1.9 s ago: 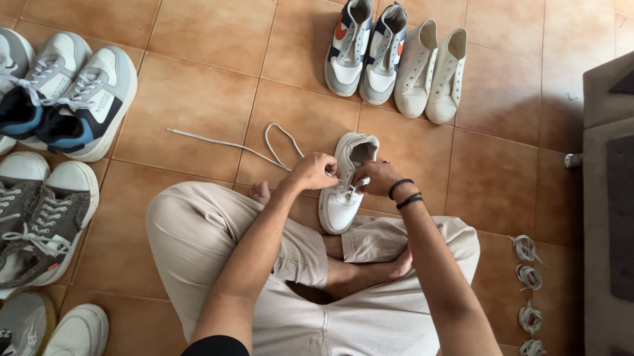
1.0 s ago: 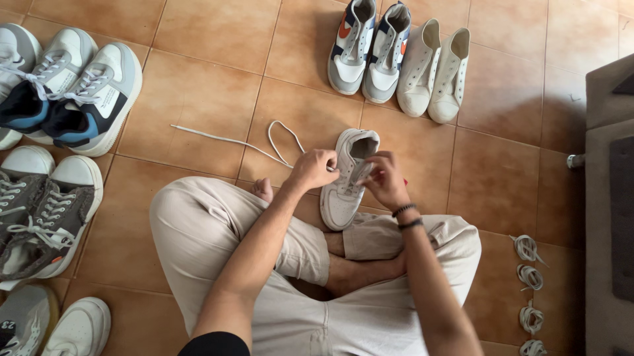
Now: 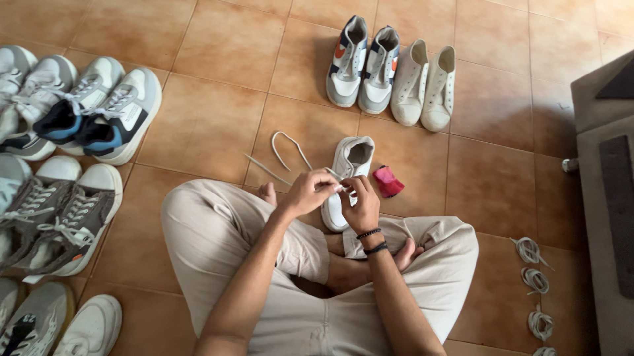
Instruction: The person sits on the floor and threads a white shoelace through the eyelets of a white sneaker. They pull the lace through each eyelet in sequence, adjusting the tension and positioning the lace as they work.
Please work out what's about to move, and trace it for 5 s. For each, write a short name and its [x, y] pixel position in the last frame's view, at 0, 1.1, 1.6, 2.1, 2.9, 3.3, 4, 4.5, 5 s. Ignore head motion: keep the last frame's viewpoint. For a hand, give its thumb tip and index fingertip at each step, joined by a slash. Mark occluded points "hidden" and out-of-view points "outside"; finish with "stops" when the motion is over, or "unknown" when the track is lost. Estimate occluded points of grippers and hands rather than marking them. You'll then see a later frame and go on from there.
white shoelace: [312, 176] [309, 172] [315, 177] [318, 175] [318, 177] [319, 178] [318, 183] [317, 181] [325, 181]
left hand: [336, 188]/[335, 187] [300, 147]/[320, 163] [328, 153]/[330, 136] [349, 179]/[350, 175] [351, 184]/[352, 178] stops
right hand: [340, 190]/[343, 182] [303, 196]/[314, 187] [330, 185]/[329, 183] [359, 181]/[370, 163] [363, 184]/[365, 167] [363, 183]/[364, 167] [361, 184]/[372, 167] [356, 191]/[361, 188] [377, 192]/[381, 191]

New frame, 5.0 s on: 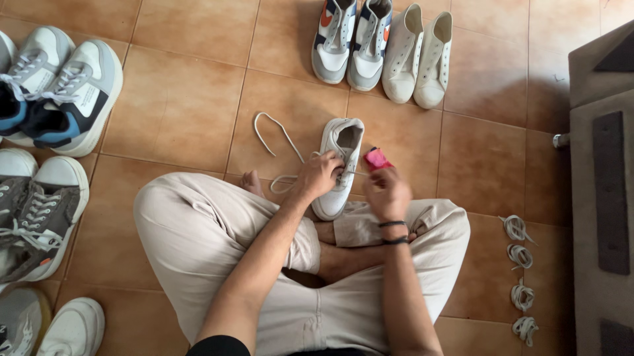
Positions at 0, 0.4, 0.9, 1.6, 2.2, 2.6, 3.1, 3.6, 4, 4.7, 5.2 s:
white sneaker: [338, 169] [339, 172] [356, 167] stops
white shoelace: [312, 168] [339, 172] [340, 171] [340, 163] [338, 163] [341, 164] [339, 165] [341, 163] [344, 165] [349, 166] [349, 169]
left hand: [339, 170]/[340, 167] [341, 170]/[342, 167] [335, 170]/[335, 167] [328, 159]/[331, 154] [335, 164]/[336, 154] [336, 163]/[333, 161] [331, 164]/[334, 160] [328, 165]/[329, 164] [339, 163]/[340, 158] [338, 159]/[344, 151] [345, 165]/[340, 155]
right hand: [369, 180]/[373, 179] [402, 171]/[402, 165] [384, 168]/[387, 170] [369, 168]/[370, 172] [363, 171]/[368, 173] [373, 169]/[375, 168] [378, 169]/[375, 172] [363, 169]/[368, 171] [370, 168]/[370, 173] [375, 170]/[372, 174] [360, 171]/[366, 170]

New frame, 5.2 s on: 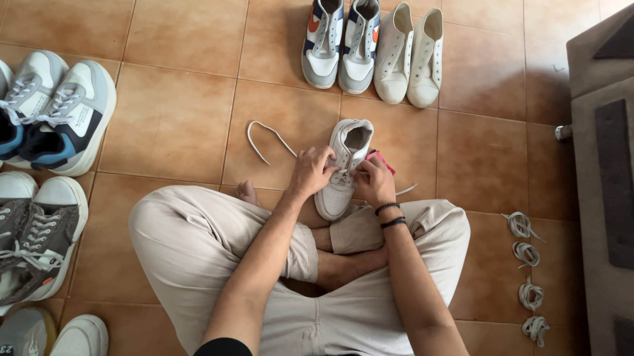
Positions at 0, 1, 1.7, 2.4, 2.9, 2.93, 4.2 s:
white shoelace: [342, 172] [338, 169] [338, 169] [337, 174] [371, 194] [373, 196] [503, 210]
left hand: [338, 168]/[333, 158] [323, 169]/[321, 164] [332, 166]/[324, 166] [326, 176]/[325, 175] [369, 198]/[367, 196] [375, 199]/[372, 196] [530, 206]/[527, 170]
right hand: [353, 173]/[359, 172] [362, 166]/[366, 167] [351, 170]/[359, 172] [367, 177]/[370, 176] [393, 190]/[388, 193] [396, 190]/[392, 194] [522, 196]/[549, 179]

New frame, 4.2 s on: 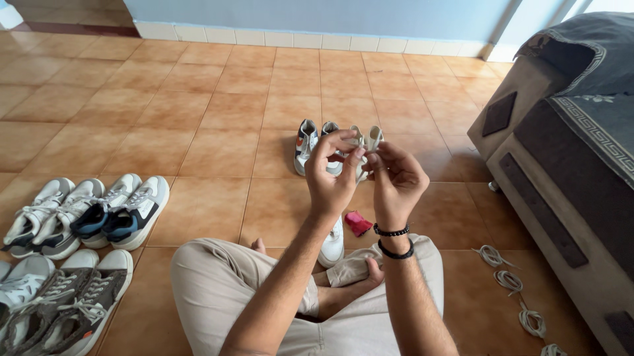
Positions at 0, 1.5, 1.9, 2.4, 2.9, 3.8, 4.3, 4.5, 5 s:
white shoelace: [363, 158] [326, 219] [324, 216] [323, 216] [323, 217] [322, 219] [322, 218] [322, 218] [325, 226]
left hand: [362, 147]/[353, 133] [309, 215]/[318, 201] [314, 219]/[320, 210] [317, 215]/[320, 210] [317, 216]/[320, 210] [317, 217]/[319, 210] [316, 218]/[318, 211] [318, 217]/[318, 208] [324, 223]/[321, 223]
right hand: [374, 155]/[379, 145] [344, 214]/[342, 210] [332, 217]/[331, 213] stops

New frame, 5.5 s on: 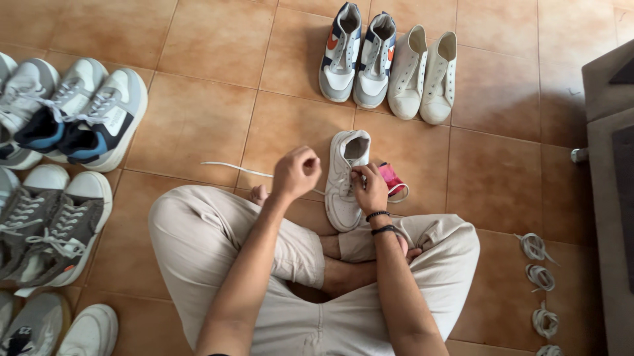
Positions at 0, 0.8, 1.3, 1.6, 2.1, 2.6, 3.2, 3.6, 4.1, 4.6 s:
white sneaker: [346, 181] [346, 183] [345, 183] [344, 182] [330, 185] [320, 186] [334, 179] [334, 181] stops
white shoelace: [327, 183] [317, 175] [345, 181] [348, 179] [332, 183] [298, 185] [313, 187] [311, 182] [293, 186] [281, 181]
left hand: [320, 162]/[314, 164] [299, 169]/[295, 175] [339, 176]/[333, 171] [339, 175]/[332, 175] [328, 177]/[319, 178] [289, 177]/[277, 175] [319, 188]/[312, 189] [335, 174]/[324, 171] [310, 172]/[304, 172] [329, 178]/[326, 175]
right hand: [353, 173]/[353, 171] [349, 177]/[351, 174] [379, 184]/[376, 188] [385, 180]/[383, 185] [351, 183]/[354, 182] [340, 180]/[343, 179] [343, 181]/[346, 178] [352, 170]/[349, 168] [351, 176]/[339, 167] [349, 180]/[340, 179]

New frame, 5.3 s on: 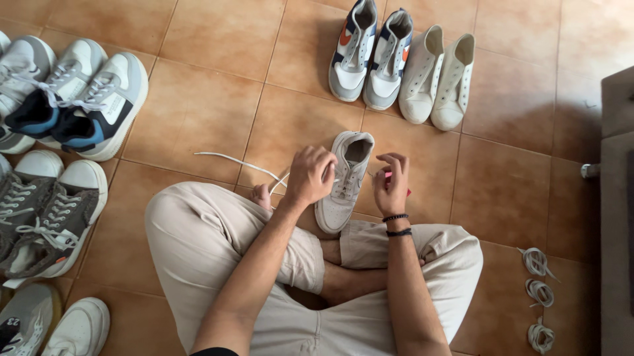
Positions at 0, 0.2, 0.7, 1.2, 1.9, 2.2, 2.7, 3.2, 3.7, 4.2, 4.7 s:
white sneaker: [343, 182] [346, 184] [348, 190] [348, 190] [348, 190] [350, 187] [348, 190] [349, 192] stops
white shoelace: [278, 179] [283, 183] [345, 198] [313, 199] [345, 177] [307, 186] [307, 187] [305, 191] stops
left hand: [332, 166]/[331, 164] [336, 184]/[336, 177] [347, 193]/[342, 192] [320, 181]/[325, 178] [346, 162]/[345, 161] [355, 178]/[353, 174] [348, 184]/[355, 180] [351, 186]/[359, 182] [354, 185]/[361, 181] [350, 192]/[360, 182] [358, 187]/[364, 176]
right hand: [381, 172]/[378, 158] [378, 185]/[372, 174] [347, 197]/[354, 187] [320, 201]/[323, 202] [376, 185]/[380, 169] [364, 188]/[360, 167] [370, 188]/[368, 178] [369, 187]/[375, 175] [363, 196]/[371, 190] [367, 194]/[376, 186] [368, 197]/[371, 189]

